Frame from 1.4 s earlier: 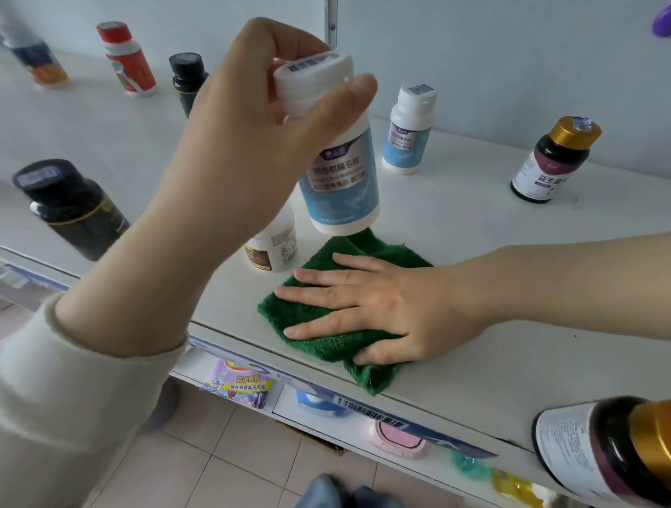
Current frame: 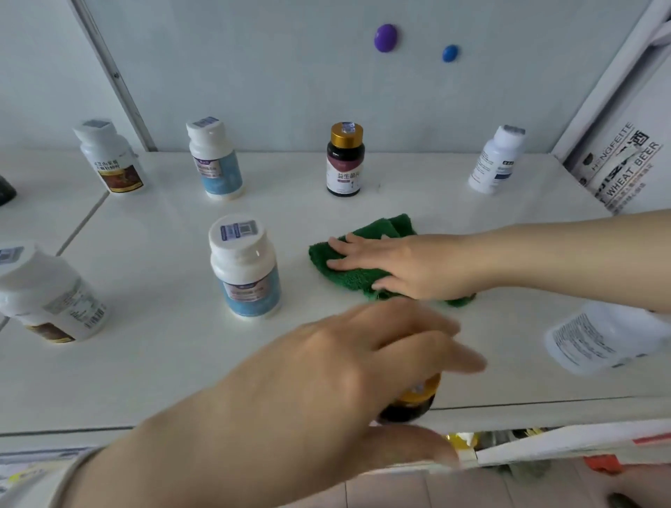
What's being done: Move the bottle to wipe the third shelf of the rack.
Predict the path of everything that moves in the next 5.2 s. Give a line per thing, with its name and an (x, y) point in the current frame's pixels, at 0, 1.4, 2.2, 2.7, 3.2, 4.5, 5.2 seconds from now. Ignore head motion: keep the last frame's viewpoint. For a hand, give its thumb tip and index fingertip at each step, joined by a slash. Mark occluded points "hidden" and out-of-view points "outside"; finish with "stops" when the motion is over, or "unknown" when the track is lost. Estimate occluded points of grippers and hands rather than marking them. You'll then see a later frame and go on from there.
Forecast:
green rag: (372, 257) (420, 233) (435, 271) (430, 307) (428, 308) (444, 296) (427, 222)
dark bottle with gold cap: (409, 398) (382, 292) (360, 279) (355, 260) (350, 252) (368, 278) (366, 276)
left hand: (462, 444)/(473, 375) (416, 298)/(420, 254) (398, 278)/(393, 237) (400, 243)/(387, 198) (396, 224)/(382, 178) (405, 264)/(398, 229) (361, 158)/(370, 131)
right hand: (369, 293)/(323, 259) (406, 220)/(369, 197) (373, 251)/(350, 253) (389, 292)/(354, 257) (379, 281)/(364, 241) (388, 264)/(380, 232) (391, 199)/(392, 179)

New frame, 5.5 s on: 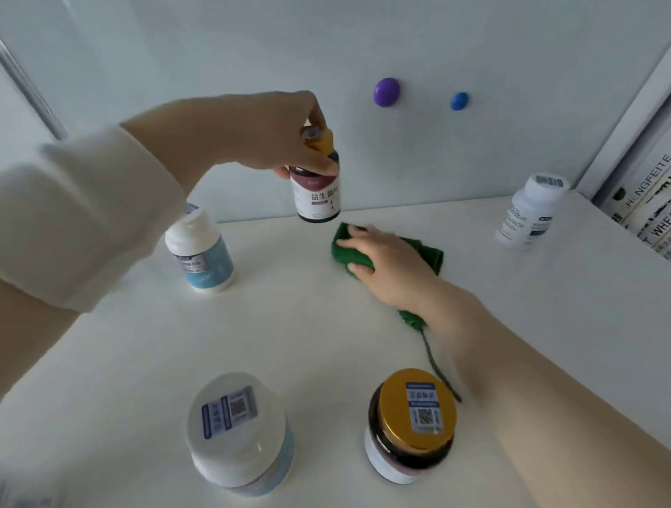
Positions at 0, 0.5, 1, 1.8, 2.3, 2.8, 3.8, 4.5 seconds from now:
green rag: (388, 264) (397, 235) (386, 234) (448, 268) (458, 265) (473, 307) outside outside
white bottle with light blue label: (241, 435) (241, 435) (241, 435) (241, 435) (241, 435) (241, 435) (241, 435) outside
dark bottle with gold cap: (411, 424) (411, 424) (411, 424) (411, 424) (411, 424) (407, 434) outside outside
dark bottle with gold cap: (316, 176) (309, 164) (305, 155) (356, 248) stops
left hand: (340, 163)/(324, 135) (335, 148)/(313, 124) (331, 133)/(308, 103) (384, 244)/(369, 209) (394, 234)/(395, 188) (444, 428)/(445, 369) outside/(465, 397) outside
right hand: (345, 261)/(333, 235) (357, 227)/(352, 203) (351, 225)/(342, 202) (411, 254)/(402, 229) (445, 229)/(439, 203) (427, 295)/(416, 261) outside outside/(489, 448)

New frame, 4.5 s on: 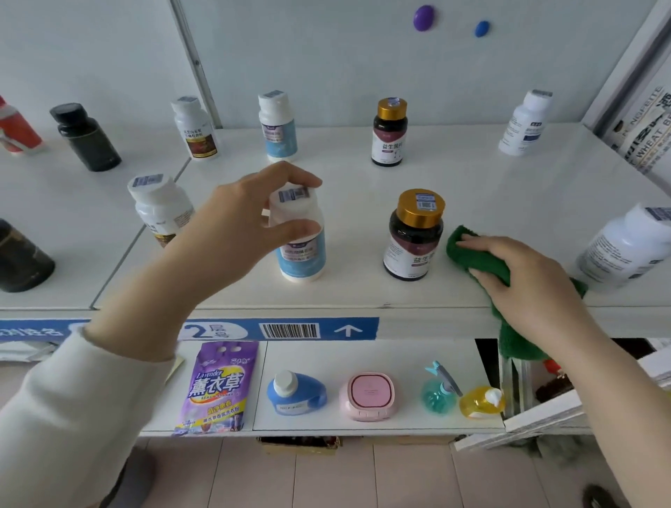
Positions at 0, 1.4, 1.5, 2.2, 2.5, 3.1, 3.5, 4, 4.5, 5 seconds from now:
green rag: (503, 288) (322, 191) (343, 216) (314, 190) (335, 196) (465, 221) (433, 200) (322, 182) (337, 204) (374, 202)
white bottle with light blue label: (298, 233) (287, 226) (289, 226) (288, 225) (298, 225) (328, 228) (310, 225) (272, 209) (273, 206) (316, 210)
left hand: (318, 223)/(326, 183) (300, 201)/(291, 176) (298, 205)/(289, 179) (299, 205)/(292, 181) (313, 206)/(309, 184) (342, 220)/(347, 184) (326, 215)/(321, 181) (285, 191)/(279, 166) (287, 191)/(280, 170) (333, 198)/(329, 169)
right hand: (472, 263)/(456, 232) (284, 200)/(252, 186) (292, 218)/(264, 210) (293, 198)/(263, 184) (317, 200)/(288, 186) (437, 198)/(426, 178) (412, 207)/(390, 182) (299, 185)/(274, 163) (309, 205)/(278, 206) (375, 212)/(348, 203)

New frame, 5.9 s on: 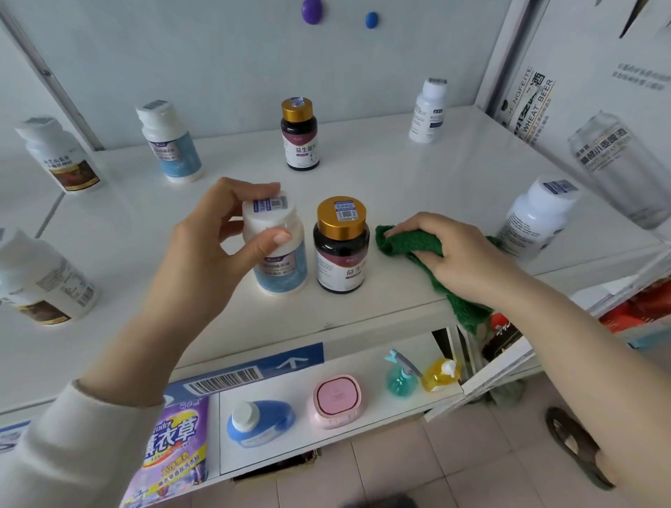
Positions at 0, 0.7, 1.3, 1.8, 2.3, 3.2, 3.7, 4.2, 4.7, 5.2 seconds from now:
green rag: (435, 262) (457, 286) (479, 292) (422, 242) (549, 335) (558, 253) (479, 203) (432, 179) (531, 191) (563, 194)
white bottle with light blue label: (276, 243) (306, 252) (275, 252) (185, 273) (207, 284) stops
white bottle with navy stripe: (538, 218) (538, 218) (538, 218) (538, 218) (538, 218) (483, 185) (457, 171) (426, 157) (456, 179) (490, 194)
left hand: (290, 232)/(282, 196) (316, 218)/(271, 155) (285, 234)/(272, 188) (194, 257)/(174, 204) (536, 164)/(509, 103) (506, 171)/(519, 125) (500, 160)/(464, 122) (462, 142)/(438, 108) (478, 167)/(476, 128) (515, 182)/(514, 145)
right hand: (412, 244)/(386, 227) (408, 289)/(400, 269) (431, 289)/(421, 277) (379, 226)/(368, 208) (502, 293)/(506, 281) (515, 257)/(485, 223) (429, 198)/(405, 173) (392, 180)/(369, 166) (490, 180)/(473, 159) (526, 170)/(517, 153)

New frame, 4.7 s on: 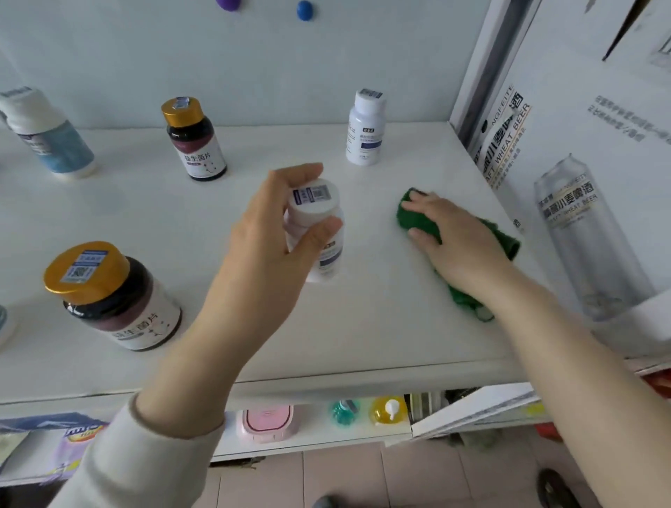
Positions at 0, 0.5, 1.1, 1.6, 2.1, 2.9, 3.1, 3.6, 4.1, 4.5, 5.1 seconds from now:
green rag: (456, 246) (504, 253) (477, 199) (364, 179) (350, 157) (425, 186) (463, 173) (482, 243) (495, 325) (481, 373) (377, 404)
dark bottle with gold cap: (113, 296) (113, 296) (113, 296) (113, 296) (113, 296) (113, 296) (113, 296) (113, 296) (113, 296) (113, 296) (90, 292)
white bottle with navy stripe: (316, 228) (364, 252) stops
white bottle with navy stripe: (366, 127) (366, 127) (366, 127) (329, 63) (323, 60) (344, 109) (359, 126) (360, 134) stops
left hand: (334, 219)/(327, 170) (384, 244)/(383, 197) (401, 113)/(389, 67) (351, 52)/(353, 22) (344, 43)/(346, 8) (362, 99)/(368, 68) (379, 120)/(382, 89) (383, 126)/(368, 71) (322, 230)/(321, 186) (148, 242)/(112, 178) (104, 254)/(84, 202)
right hand: (407, 225)/(397, 195) (459, 218)/(461, 193) (446, 167)/(447, 150) (324, 170)/(310, 148) (311, 147)/(303, 128) (387, 172)/(375, 149) (432, 153)/(429, 135) (439, 215)/(430, 190) (445, 291)/(425, 260) (428, 340)/(412, 305) (316, 383)/(300, 340)

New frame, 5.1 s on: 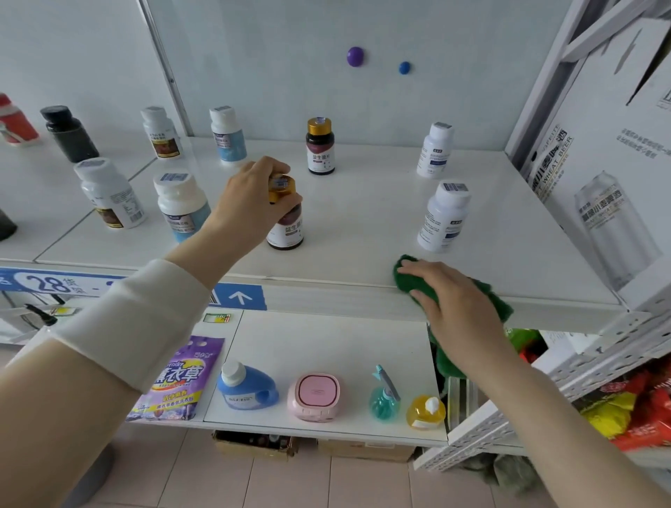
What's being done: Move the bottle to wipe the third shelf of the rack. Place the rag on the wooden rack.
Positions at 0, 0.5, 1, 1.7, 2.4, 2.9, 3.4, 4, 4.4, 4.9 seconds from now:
green rag: (451, 306) (361, 214) (363, 204) (302, 254) (426, 343) (420, 369) (234, 479) outside outside outside
dark bottle with gold cap: (283, 213) (283, 214) (251, 181) (262, 172) (334, 225) (340, 222) (340, 222) hidden hidden hidden
left hand: (296, 191)/(285, 164) (298, 197)/(279, 166) (266, 162)/(252, 129) (278, 148)/(263, 117) (351, 210)/(338, 179) (323, 215)/(314, 185) (203, 428)/(205, 442) outside outside outside
right hand: (410, 289)/(399, 264) (328, 197)/(327, 184) (330, 186)/(328, 172) (265, 245)/(251, 224) (408, 312)/(391, 283) (423, 332)/(407, 313) (277, 410)/(240, 425) outside outside outside

